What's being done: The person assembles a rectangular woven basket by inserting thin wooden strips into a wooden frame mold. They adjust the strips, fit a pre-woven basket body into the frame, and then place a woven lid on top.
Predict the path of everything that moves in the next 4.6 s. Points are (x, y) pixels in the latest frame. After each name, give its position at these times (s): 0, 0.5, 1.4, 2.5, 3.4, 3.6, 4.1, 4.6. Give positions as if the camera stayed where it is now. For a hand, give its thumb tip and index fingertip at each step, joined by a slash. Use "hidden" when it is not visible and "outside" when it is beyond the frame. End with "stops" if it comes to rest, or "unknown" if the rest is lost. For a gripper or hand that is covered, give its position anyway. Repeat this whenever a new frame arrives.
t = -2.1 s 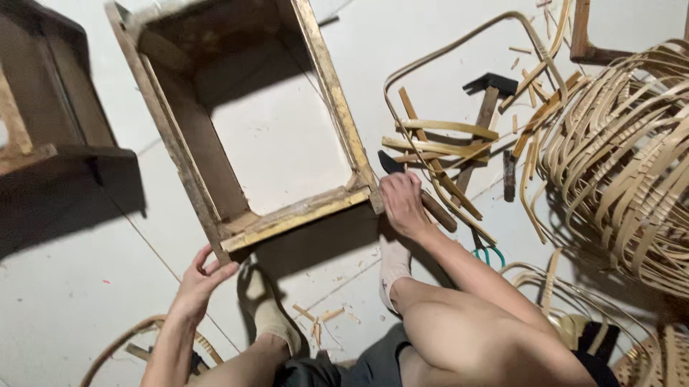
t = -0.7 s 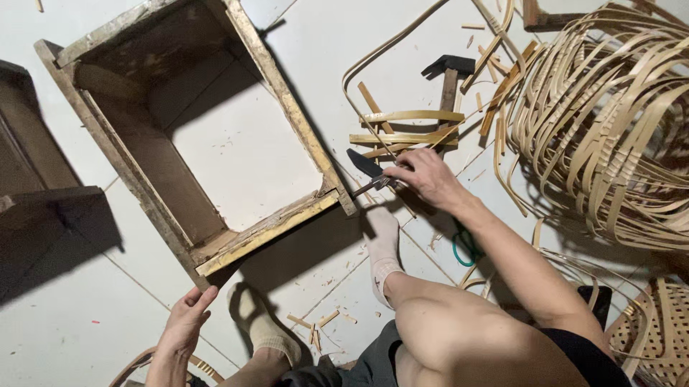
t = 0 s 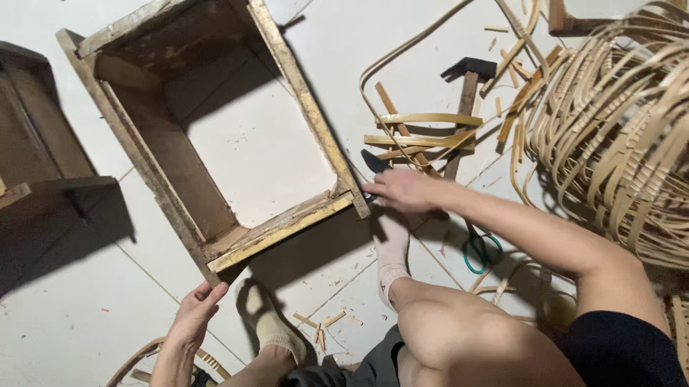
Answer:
rectangular wooden frame mold with yellow edges: (221, 134) (242, 127) (255, 107) (271, 193) (270, 185) (272, 189) stops
dark metal socket wrench: (379, 191) hidden hidden (351, 20) (317, 26) (327, 30) (326, 19) (333, 23)
left hand: (225, 285)/(228, 280) (239, 277)/(241, 269) (256, 241)/(230, 216) (137, 104)/(152, 116) (141, 112)/(157, 120) (108, 113)/(95, 110) (56, 180)/(49, 175) (142, 108)/(164, 122)
right hand: (387, 200)/(366, 188) (377, 191)/(373, 184) (390, 171)/(383, 165) (345, 40)/(325, 25) (286, 44)/(283, 39) (293, 54)/(299, 48) (298, 45)/(296, 33) (298, 41)/(303, 45)

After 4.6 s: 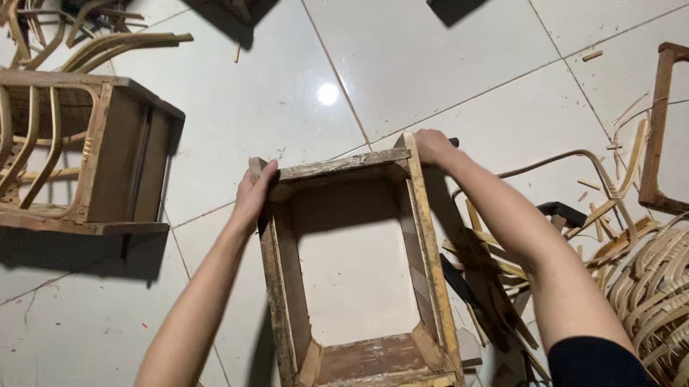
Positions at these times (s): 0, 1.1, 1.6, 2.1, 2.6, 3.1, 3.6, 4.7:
left hand: (263, 165)/(269, 176) (273, 157)/(261, 155) (274, 157)/(269, 155) (275, 156)/(269, 156) (277, 156)/(271, 156) (276, 156)/(271, 161) (274, 157)/(274, 161) (245, 146)/(262, 157)

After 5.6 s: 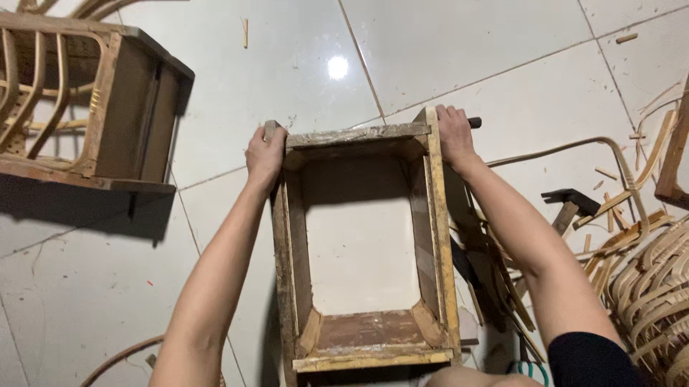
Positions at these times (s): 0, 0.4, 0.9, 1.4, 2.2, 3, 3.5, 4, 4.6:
rectangular wooden frame mold with yellow edges: (365, 247) (369, 249) (369, 253) (378, 254) (341, 207) outside stops
dark metal socket wrench: (466, 124) (466, 122) (461, 124) (481, 132) (513, 269) hidden hidden hidden hidden
rattan hoop with yellow bindings: hidden hidden hidden hidden hidden hidden outside outside (162, 298)
rattan hoop with yellow bindings: hidden hidden hidden hidden hidden hidden outside outside (172, 325)
left hand: (285, 123)/(271, 122) (282, 127)/(273, 123) (280, 126)/(265, 120) (296, 129)/(267, 101) (231, 141)/(204, 163) outside outside outside (213, 313)/(212, 303)
right hand: (417, 118)/(424, 113) (418, 124)/(428, 119) (409, 121)/(414, 115) (442, 127)/(438, 115) (498, 272)/(508, 252) (381, 221)/(375, 203) (363, 215)/(354, 201) (381, 246)/(370, 234) (371, 267)/(365, 253)

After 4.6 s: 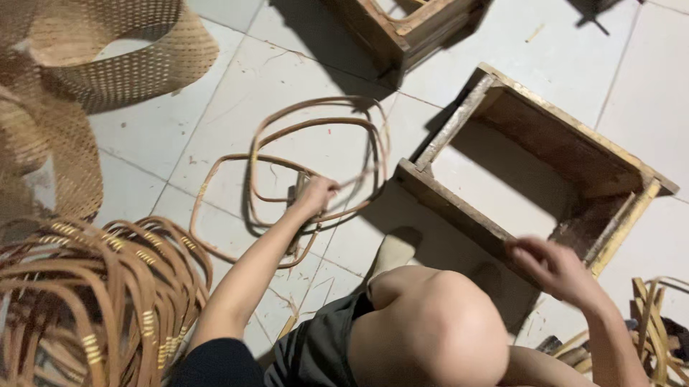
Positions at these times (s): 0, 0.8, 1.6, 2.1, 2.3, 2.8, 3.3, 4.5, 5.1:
rectangular wooden frame mold with yellow edges: (535, 177) (535, 177) (545, 186) (529, 192) (542, 201) stops
rattan hoop with yellow bindings: (321, 153) (548, 184) (535, 177) (517, 185) (518, 181) (515, 187) (507, 186) (506, 207) (504, 213)
left hand: (339, 192)/(342, 186) (442, 194)/(439, 181) (417, 217)/(421, 192) (412, 239)/(411, 213) (412, 239)/(412, 214) (412, 240)/(409, 214) (407, 240)/(406, 213) (407, 257)/(404, 229) (404, 260)/(399, 233)
right hand: (514, 255)/(507, 244) (597, 266)/(633, 260) (572, 263)/(619, 254) (584, 251)/(628, 229) (596, 233)/(633, 205) (581, 261)/(620, 236) (587, 266)/(614, 233) (526, 320)/(535, 294) (531, 149)/(516, 133)

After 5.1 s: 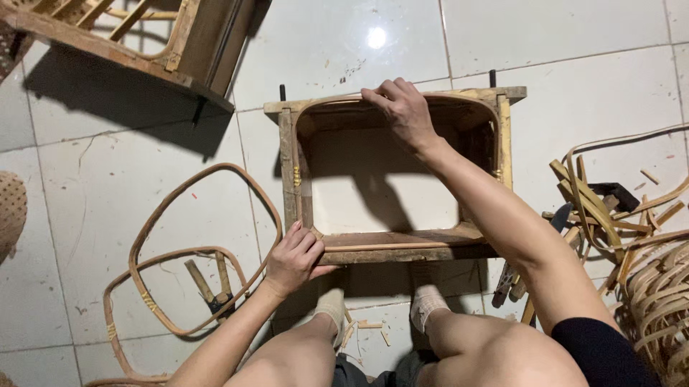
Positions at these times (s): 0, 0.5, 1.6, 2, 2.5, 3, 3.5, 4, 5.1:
rattan hoop with yellow bindings: (396, 172) (398, 177) (387, 180) (381, 181) (381, 179) (399, 179) (398, 183) (390, 184) (375, 179)
left hand: (336, 269)/(317, 247) (295, 141)/(283, 141) (377, 135)/(363, 130) (376, 140)/(361, 134) (377, 135)/(366, 120) (405, 132)/(379, 96) (402, 135)/(380, 102) (388, 111)/(378, 98) (401, 253)/(394, 246)
right hand: (384, 94)/(360, 87) (384, 118)/(362, 108) (451, 140)/(468, 109) (488, 165)/(516, 126) (490, 166)/(510, 125) (379, 257)/(387, 249) (376, 252)/(387, 241) (375, 249)/(386, 242) (486, 244)/(474, 240)

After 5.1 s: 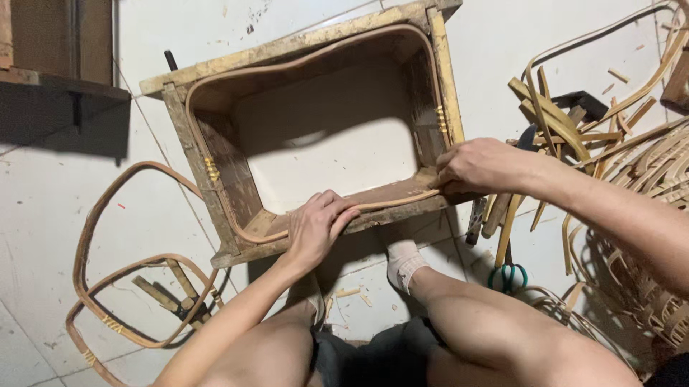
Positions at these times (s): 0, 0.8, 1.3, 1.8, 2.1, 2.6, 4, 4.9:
rectangular wooden frame mold with yellow edges: (318, 134) (318, 134) (318, 134) (318, 134) (318, 134) (337, 146) (351, 91) (309, 121)
rattan hoop with yellow bindings: (321, 134) (327, 129) (331, 132) (328, 135) (330, 135) (340, 152) (326, 113) (326, 113)
rattan hoop with yellow bindings: (149, 254) (149, 254) (149, 254) (149, 254) (149, 254) (149, 254) (162, 242) (263, 97)
left hand: (357, 213)/(350, 206) (343, 231)/(346, 198) (351, 216)/(343, 186) (294, 61)/(286, 38) (190, 100)/(156, 70) (222, 190)/(213, 171) (230, 259)/(223, 250) (142, 173)/(165, 148)
right hand: (446, 182)/(435, 180) (433, 196)/(418, 175) (387, 213)/(377, 191) (316, 46)/(299, 25) (417, 30)/(424, 5) (474, 120)/(476, 105) (379, 180)/(375, 157) (587, 109)/(504, 118)

